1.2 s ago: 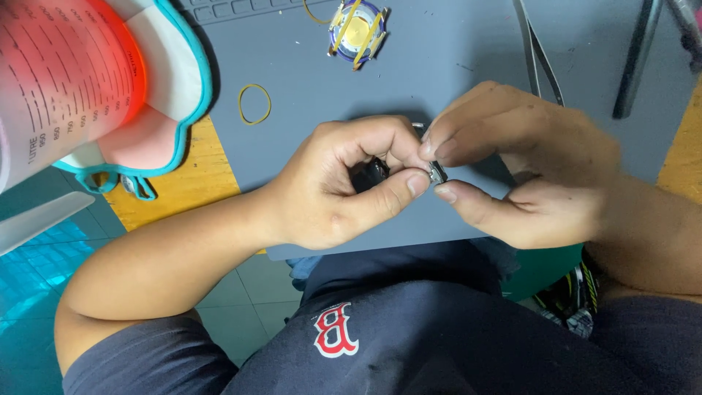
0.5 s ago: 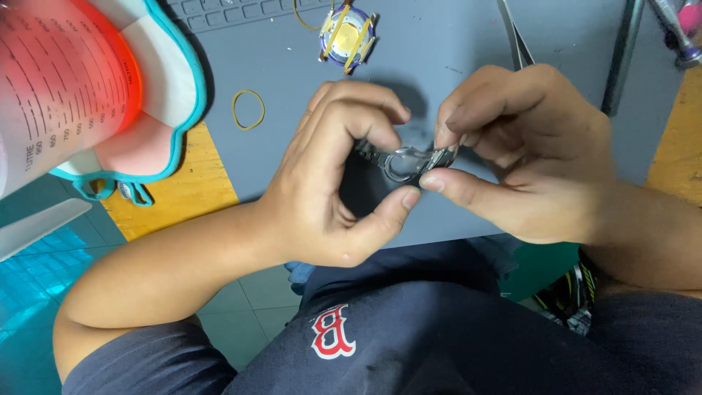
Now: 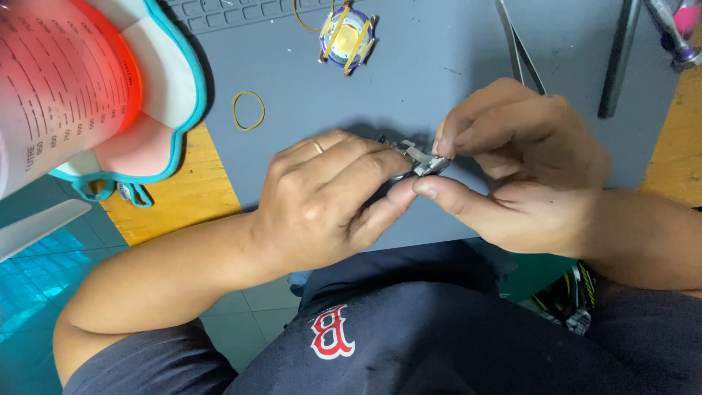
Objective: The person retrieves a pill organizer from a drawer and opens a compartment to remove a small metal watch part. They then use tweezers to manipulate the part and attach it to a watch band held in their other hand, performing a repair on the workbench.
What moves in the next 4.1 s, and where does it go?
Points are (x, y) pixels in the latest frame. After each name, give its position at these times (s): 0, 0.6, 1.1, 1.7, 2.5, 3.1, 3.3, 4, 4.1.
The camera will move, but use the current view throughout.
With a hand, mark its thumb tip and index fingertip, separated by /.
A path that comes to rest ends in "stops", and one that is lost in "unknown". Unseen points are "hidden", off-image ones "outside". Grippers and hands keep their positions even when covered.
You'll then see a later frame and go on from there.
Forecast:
dark metal watch band: (415, 158) (412, 128) (410, 131) (415, 128) (414, 137) (414, 141) (419, 142) (402, 150) (400, 152)
dark gray pen-shaped spring bar tool: (620, 53) (620, 53) (620, 53) (620, 53) outside (650, 72) (640, 83) (594, 133) (587, 134)
left hand: (421, 181)/(402, 166) (414, 161)/(413, 134) (410, 166)/(412, 143) (413, 162)/(412, 142) (410, 159)/(407, 162) (423, 167)/(413, 167) (423, 168)/(419, 163) (422, 168)/(412, 175) (423, 167)/(414, 172)
right hand: (421, 191)/(466, 144) (449, 144)/(474, 95) (446, 140)/(465, 112) (450, 142)/(471, 102) outside/(676, 16) outside/(674, 14) (673, 25)/(623, 29) (472, 160)/(449, 135) (471, 162)/(449, 132)

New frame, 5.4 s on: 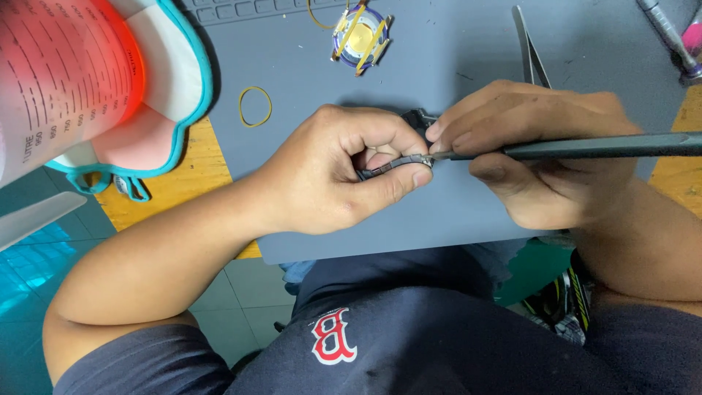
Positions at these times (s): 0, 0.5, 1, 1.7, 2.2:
dark metal watch band: (406, 158) (411, 155) (421, 133) (426, 136) (425, 137)
dark gray pen-shaped spring bar tool: (576, 147) (577, 146) (540, 168) (531, 175) (535, 176)
left hand: (426, 174)/(418, 176) (423, 166)/(416, 177) (423, 154)/(433, 142) (432, 160)/(439, 149) (430, 161)/(439, 146)
right hand: (472, 165)/(457, 145) (472, 163)/(457, 143) (452, 161)/(489, 125) (457, 157)/(497, 146) (460, 158)/(506, 146)

